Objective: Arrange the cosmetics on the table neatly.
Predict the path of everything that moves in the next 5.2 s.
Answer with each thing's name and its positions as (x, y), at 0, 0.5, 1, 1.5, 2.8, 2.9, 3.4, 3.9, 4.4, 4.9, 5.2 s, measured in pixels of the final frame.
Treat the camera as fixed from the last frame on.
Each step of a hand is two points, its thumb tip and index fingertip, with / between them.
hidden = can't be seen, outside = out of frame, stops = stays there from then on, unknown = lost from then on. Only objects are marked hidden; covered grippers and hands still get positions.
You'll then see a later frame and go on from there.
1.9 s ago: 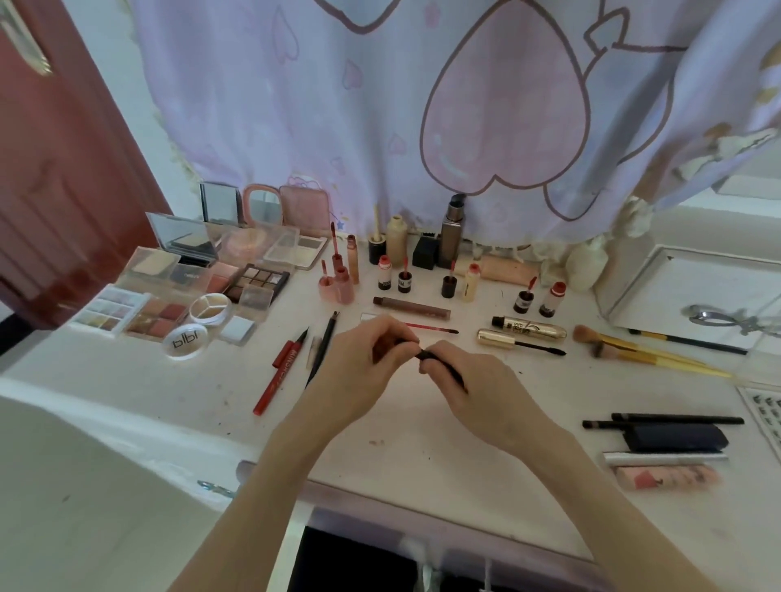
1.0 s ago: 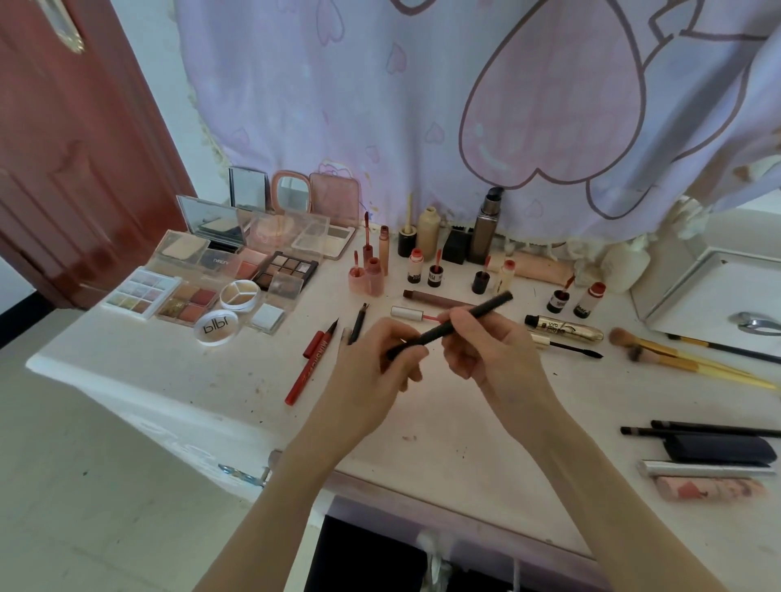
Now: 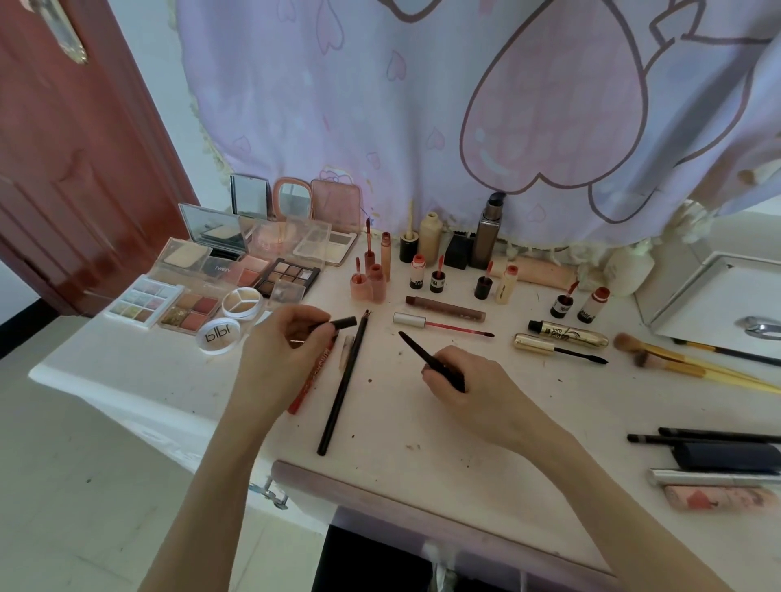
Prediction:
black eyeliner pen: (433, 363) (408, 369) (377, 368) stops
black eyeliner pen cap: (342, 323) (375, 355) (366, 350) (358, 358) stops
slim black pencil with pink band: (677, 439) (677, 439) (677, 439) (677, 439) (701, 445) (694, 442) (755, 341) (537, 380) (485, 384) (450, 395) (410, 382)
slim black pencil cap: hidden hidden hidden hidden hidden hidden (679, 375) (493, 367) (447, 377) (382, 366) (379, 367)
left hand: (331, 322)/(331, 314) (379, 352)/(365, 357) (360, 362)/(363, 359) (323, 363)/(325, 332) (577, 428)/(581, 383) (577, 428)/(581, 383) (609, 396)/(611, 345) (516, 371)/(517, 369) (467, 371)/(469, 369) (386, 379)/(382, 362) (384, 373)/(381, 359)
right hand: (420, 366)/(422, 376) (388, 354)/(395, 348) (395, 366)/(378, 350) (378, 405)/(361, 360) (639, 437)/(630, 424) (641, 458)/(642, 444) outside (543, 383)/(535, 384) (482, 383)/(465, 356) (441, 367)/(435, 370) (402, 359)/(409, 371)

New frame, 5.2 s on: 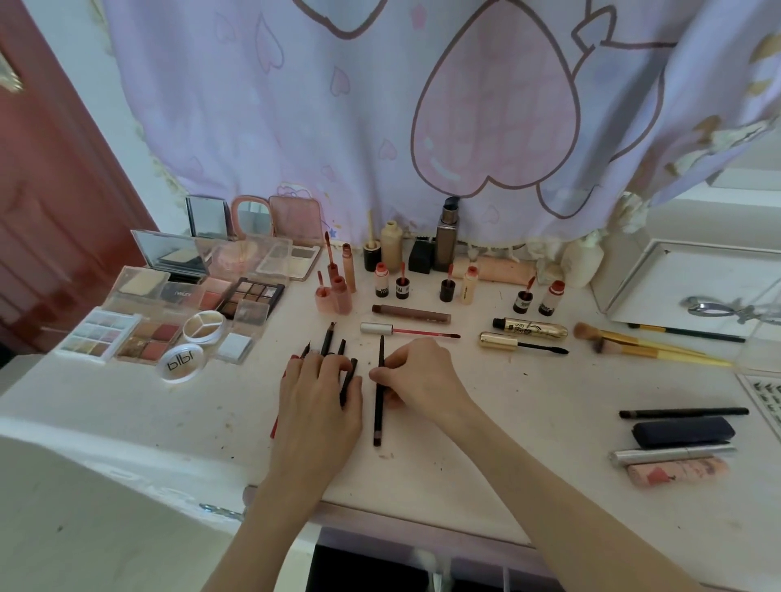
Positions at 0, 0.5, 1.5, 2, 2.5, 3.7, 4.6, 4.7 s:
slim black pencil with pink band: (379, 391) (351, 393) stops
slim black pencil with pink band: (683, 413) (683, 413) (683, 413) (657, 406) (634, 329) (536, 370) (515, 380) (519, 378)
slim black pencil cap: hidden hidden hidden hidden (598, 367) (483, 375) (476, 371) (476, 371)
left hand: (354, 384)/(349, 371) (316, 384)/(308, 344) (548, 422)/(549, 375) (559, 420)/(557, 376) (555, 405)/(552, 363) (491, 375)/(497, 382) (482, 369)/(484, 383) (459, 364)/(465, 372)
right hand: (370, 368)/(379, 380) (370, 415)/(357, 398) (634, 388)/(620, 383) (640, 402)/(631, 399) (653, 303)/(665, 303) (557, 357)/(552, 343) (495, 380)/(484, 356) (488, 384)/(488, 340)

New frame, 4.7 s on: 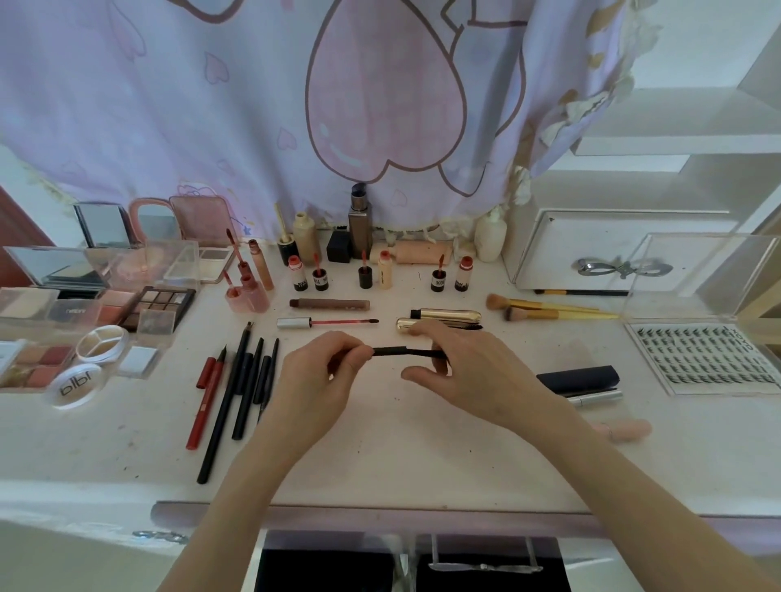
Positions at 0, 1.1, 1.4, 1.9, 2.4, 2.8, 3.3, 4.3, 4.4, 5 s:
slim black pencil with pink band: (421, 353) (323, 389) (278, 392) stops
slim black pencil cap: (386, 352) (291, 365) (276, 370) (272, 377) stops
dark navy lipstick base: (558, 383) hidden hidden hidden hidden (556, 380) (518, 332) (444, 377) (446, 382) (403, 356)
dark navy lipstick cap: (599, 378) hidden hidden hidden hidden (598, 377) (553, 354) (494, 378) (496, 379) (489, 338)
left hand: (366, 346)/(371, 353) (287, 394)/(285, 390) (260, 387)/(268, 372) (258, 393)/(264, 367) (416, 398)/(425, 352) (473, 406)/(482, 357) (470, 390)/(467, 336) (453, 384)/(441, 363) (455, 390)/(442, 368) (403, 369)/(406, 349)
right hand: (395, 362)/(397, 320) (307, 368)/(323, 359) (307, 369)/(300, 366) (294, 410)/(279, 379) (496, 357)/(481, 347) (561, 371)/(545, 351) (515, 343)/(507, 331) (448, 391)/(444, 365) (457, 392)/(447, 364) (459, 339)/(460, 331)

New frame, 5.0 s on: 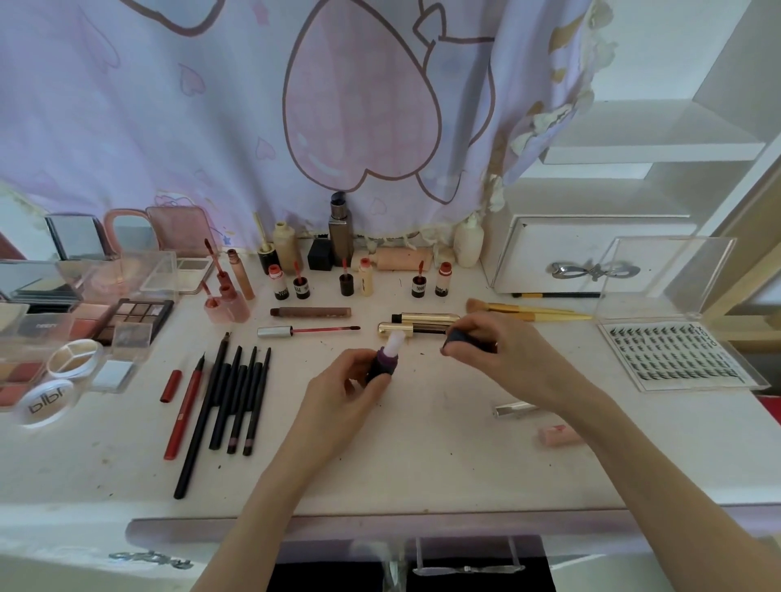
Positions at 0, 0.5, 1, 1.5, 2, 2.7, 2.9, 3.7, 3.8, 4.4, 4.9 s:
dark navy lipstick base: (384, 361) (415, 346) (426, 339) stops
pink lipstick base: (556, 436) (556, 436) (556, 436) (556, 436) (565, 415) (448, 397) (431, 400) (345, 346) (333, 346) (330, 333) (332, 336)
pink lipstick cap: (601, 429) (601, 429) (601, 429) (601, 429) (621, 413) (481, 388) (462, 391) (392, 369) (377, 366) (355, 341) (353, 343)
silver mascara tube: (515, 409) (515, 409) (515, 409) (535, 401) stops
left hand: (385, 374)/(387, 355) (409, 351)/(417, 337) (418, 349)/(418, 321) (534, 427)/(522, 413) (572, 425)/(557, 404) (476, 395)/(470, 387) (464, 399)/(460, 386) (345, 351)/(351, 348) (332, 351)/(338, 352) (326, 339)/(333, 331) (319, 350)/(313, 312)
right hand: (438, 343)/(439, 335) (446, 349)/(447, 330) (457, 347)/(456, 319) (571, 402)/(564, 401) (600, 414)/(599, 410) (464, 365)/(474, 401) (452, 369)/(456, 400) (384, 361)/(383, 368) (365, 360)/(370, 365) (354, 329)/(354, 335) (363, 362)/(365, 342)

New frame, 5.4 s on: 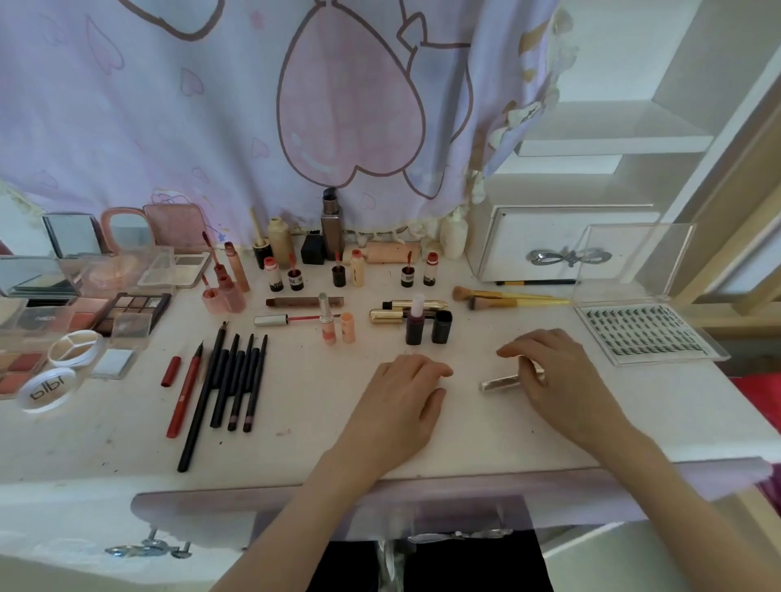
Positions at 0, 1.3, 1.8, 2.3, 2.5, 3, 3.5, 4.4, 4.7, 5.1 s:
silver mascara tube: (505, 382) (400, 373) (396, 377) (395, 376) (395, 378) (373, 378) (345, 371) (411, 375) (491, 364) (520, 346)
mascara wand with silver cap: hidden (460, 352) (443, 359) (454, 351) (453, 356) (440, 344) (431, 334) (538, 332) (583, 350) (575, 363)
left hand: (441, 385)/(449, 369) (411, 370)/(412, 373) (410, 376)/(399, 377) (405, 373)/(398, 375) (404, 376)/(397, 376) (381, 381)/(376, 378) (349, 369)/(350, 376) (406, 375)/(420, 367) (492, 360)/(495, 344) (527, 347)/(521, 357)
right hand: (522, 365)/(499, 358) (435, 351)/(435, 344) (433, 333)/(433, 356) (433, 346)/(430, 334) (433, 342)/(428, 357) (427, 343)/(422, 348) (426, 331)/(419, 334) (542, 334)/(535, 329) (586, 359)/(576, 345) (575, 363)/(572, 359)

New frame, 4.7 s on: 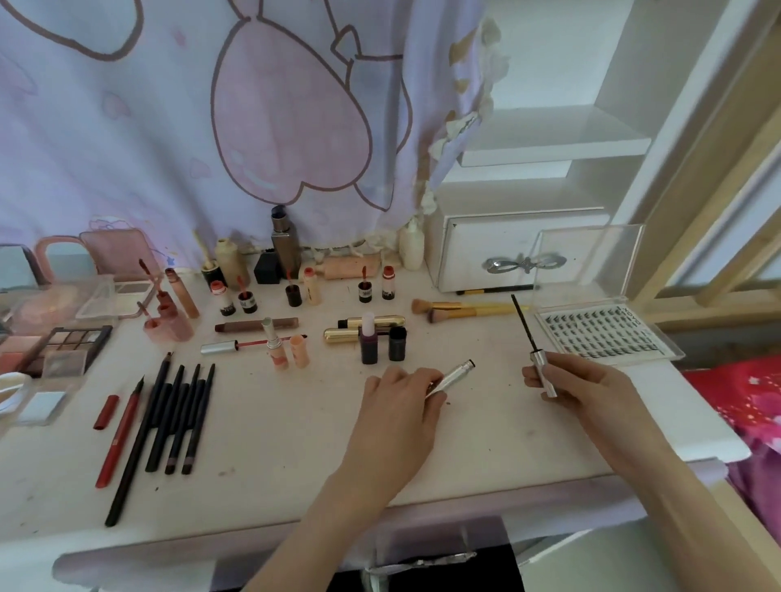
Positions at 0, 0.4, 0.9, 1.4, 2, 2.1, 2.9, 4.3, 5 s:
silver mascara tube: (449, 380) (485, 357) (481, 353) (482, 355) (483, 358) (484, 360) (480, 370) stops
mascara wand with silver cap: (538, 360) (534, 373) (505, 368) (500, 369) (498, 373) stops
yellow-handled makeup brush: (464, 305) (464, 305) (464, 305) (464, 305) (464, 305) (464, 305) (464, 305) (481, 311) (485, 312)
left hand: (444, 378)/(450, 359) (485, 360)/(481, 369) (485, 352)/(476, 349) (483, 353)/(474, 361) (484, 355)/(475, 362) (484, 355)/(476, 359) (443, 408)/(453, 370) (458, 313)/(467, 309) (458, 312)/(462, 302)
right hand: (541, 369)/(531, 355) (533, 373)/(531, 369) (505, 364)/(503, 370) (502, 366)/(505, 359) (506, 371)/(507, 366) (511, 367)/(507, 367) (485, 315)/(472, 291) (543, 312)/(530, 307) (514, 302)/(500, 288)

